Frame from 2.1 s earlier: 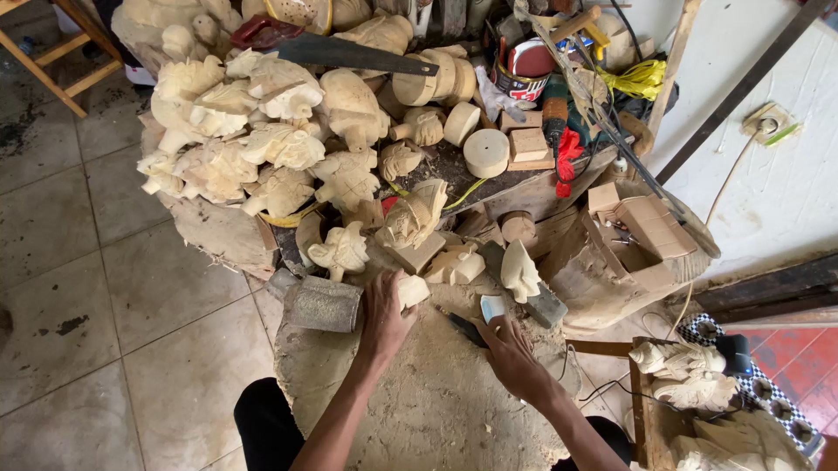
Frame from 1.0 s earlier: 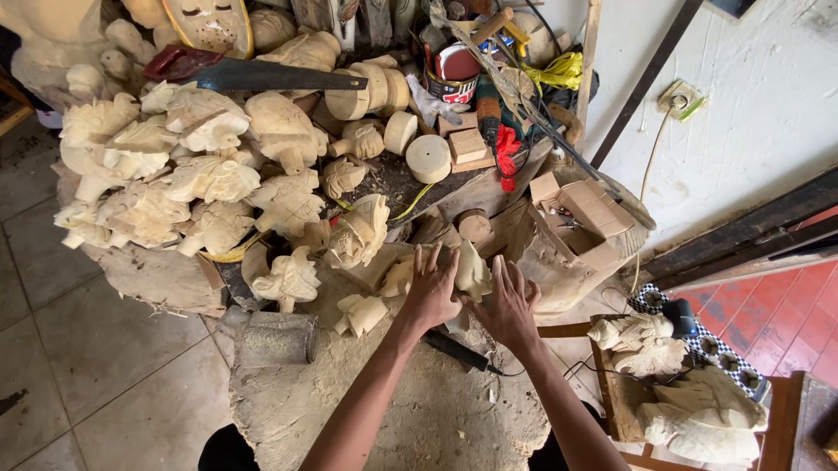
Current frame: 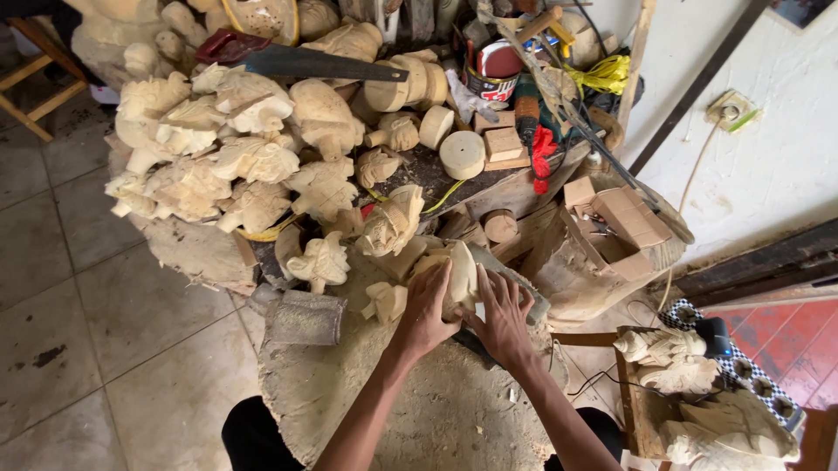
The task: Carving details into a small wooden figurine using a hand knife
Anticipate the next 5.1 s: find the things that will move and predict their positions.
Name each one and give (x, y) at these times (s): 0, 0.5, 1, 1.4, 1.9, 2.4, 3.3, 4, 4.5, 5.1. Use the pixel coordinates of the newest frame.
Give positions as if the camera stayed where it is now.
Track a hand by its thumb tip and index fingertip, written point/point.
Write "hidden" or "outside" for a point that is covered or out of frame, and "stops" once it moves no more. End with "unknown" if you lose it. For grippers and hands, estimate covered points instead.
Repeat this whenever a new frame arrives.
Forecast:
pale carved wooden figurine head: (460, 279) (422, 305) (423, 325) (418, 338) (421, 337) (432, 334) (441, 316) (436, 324) stops
black carving tool: (474, 344) (474, 344) (474, 344) (474, 344) (472, 337) (471, 330) (490, 298) (504, 320) stops
light blue sandpaper piece: (476, 309) (476, 309) (476, 309) (476, 309) (476, 309) (476, 309) (472, 311) (439, 306) hidden hidden
left hand: (458, 319)/(449, 261) (428, 337)/(407, 288) (383, 309)/(404, 284) (397, 310)/(397, 286) (396, 306)/(394, 281) (461, 363)/(418, 301) (457, 349)/(428, 286) (451, 352)/(427, 287) (447, 347)/(421, 301) (446, 348)/(428, 311)
right hand: (459, 312)/(481, 266) (429, 338)/(440, 296) (424, 365)/(438, 314) (418, 379)/(432, 323) (433, 365)/(441, 313) (479, 341)/(477, 324) (471, 336)/(474, 321) (441, 332)/(438, 315) (462, 324)/(450, 303) (422, 320)/(409, 301)

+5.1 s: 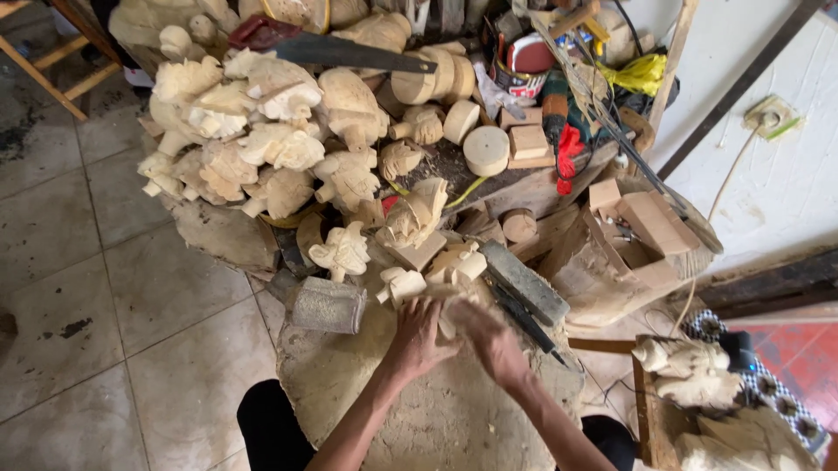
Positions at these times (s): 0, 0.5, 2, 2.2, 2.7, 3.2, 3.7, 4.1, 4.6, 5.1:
pale carved wooden figurine head: (448, 318) (452, 308) (445, 308) (443, 298) (449, 305) (457, 307) (459, 307) (462, 310) (462, 310) (465, 303)
left hand: (462, 345)/(445, 306) (460, 317)/(449, 294) (452, 302)/(449, 275) (456, 284)/(450, 276) (454, 299)/(461, 289) (466, 317)/(461, 286) (466, 316)/(465, 288) (469, 320)/(473, 291) (469, 318)/(466, 290) (473, 316)/(471, 283)
right hand: (441, 314)/(429, 295) (479, 306)/(463, 293) (463, 313)/(454, 294) (463, 312)/(454, 295) (468, 322)/(465, 298) (474, 320)/(471, 299) (479, 321)/(473, 301) (476, 318)/(469, 301) (477, 317)/(470, 295) (485, 316)/(479, 295)

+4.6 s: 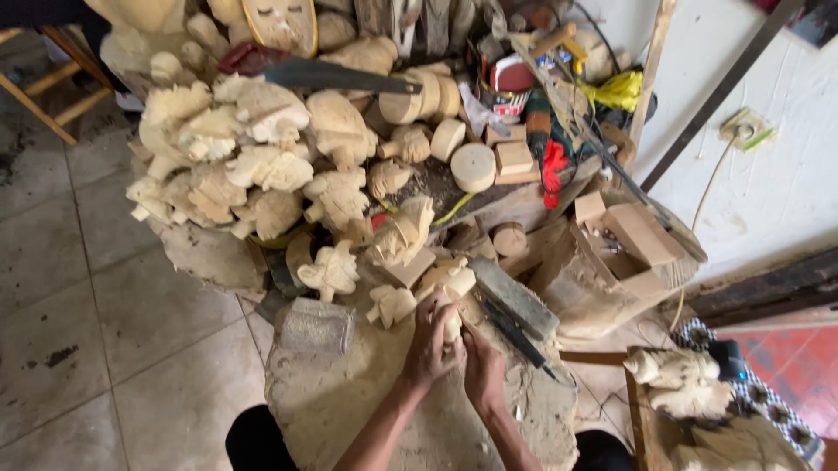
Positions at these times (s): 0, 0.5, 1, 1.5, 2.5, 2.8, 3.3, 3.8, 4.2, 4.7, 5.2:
light blue sandpaper piece: hidden hidden (477, 326) (454, 320) (466, 326) (461, 322) (454, 316) (442, 326) (455, 316) (451, 320) (448, 323)
left hand: (459, 335)/(454, 307) (462, 333)/(459, 300) (465, 343)/(457, 291) (452, 353)/(433, 308) (450, 350)/(429, 304) (450, 345)/(429, 301) (459, 355)/(442, 306) (460, 359)/(441, 312) (459, 356)/(438, 314) (461, 355)/(437, 318) (462, 366)/(439, 312)
right hand: (467, 334)/(460, 312) (475, 332)/(469, 312) (490, 322)/(483, 303) (450, 343)/(448, 318) (470, 329)/(457, 309) (497, 323)/(488, 307) (457, 339)/(449, 320) (456, 351)/(439, 329) (458, 334)/(452, 315) (457, 340)/(445, 323) (463, 349)/(444, 324)

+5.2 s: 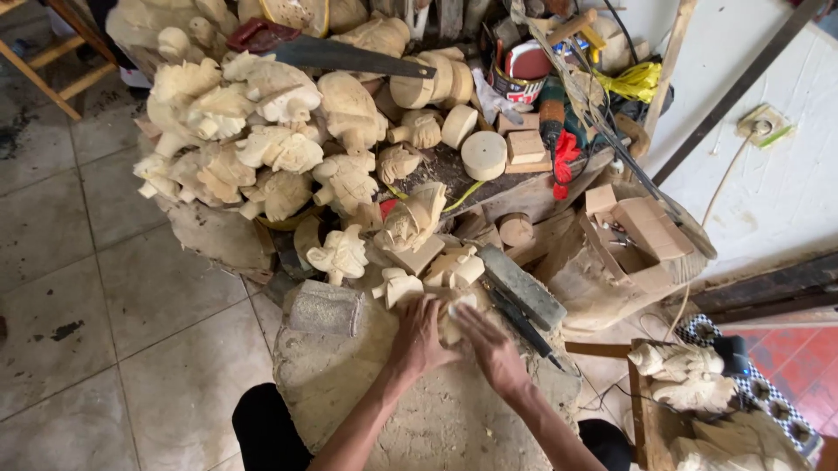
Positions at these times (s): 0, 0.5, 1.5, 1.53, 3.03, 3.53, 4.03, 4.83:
right hand: (471, 338)/(451, 312) (460, 344)/(443, 320) (465, 324)/(452, 311) (468, 323)/(454, 308) (460, 344)/(441, 333) (471, 322)/(462, 309) (467, 326)/(456, 311) (458, 332)/(454, 318)

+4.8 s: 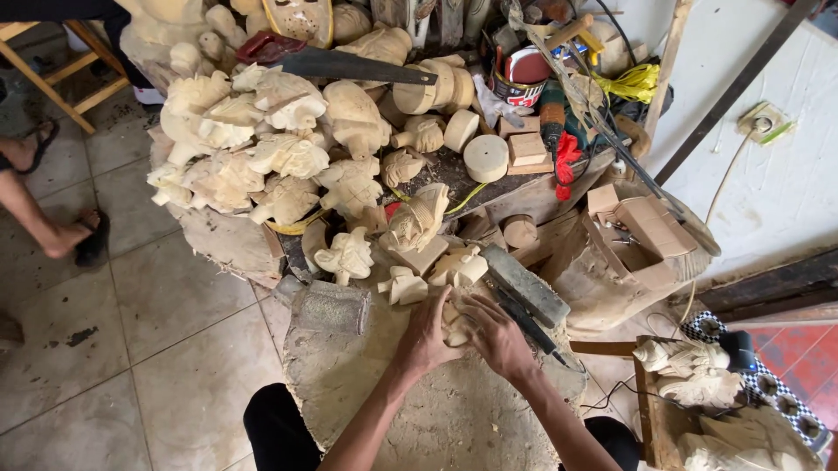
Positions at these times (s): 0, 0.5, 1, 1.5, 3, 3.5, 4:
right hand: (462, 325)/(459, 312) (468, 321)/(449, 304) (468, 320)/(449, 304) (470, 318)/(455, 303) (480, 320)/(461, 302) (475, 317)/(460, 297) (467, 317)/(459, 303)

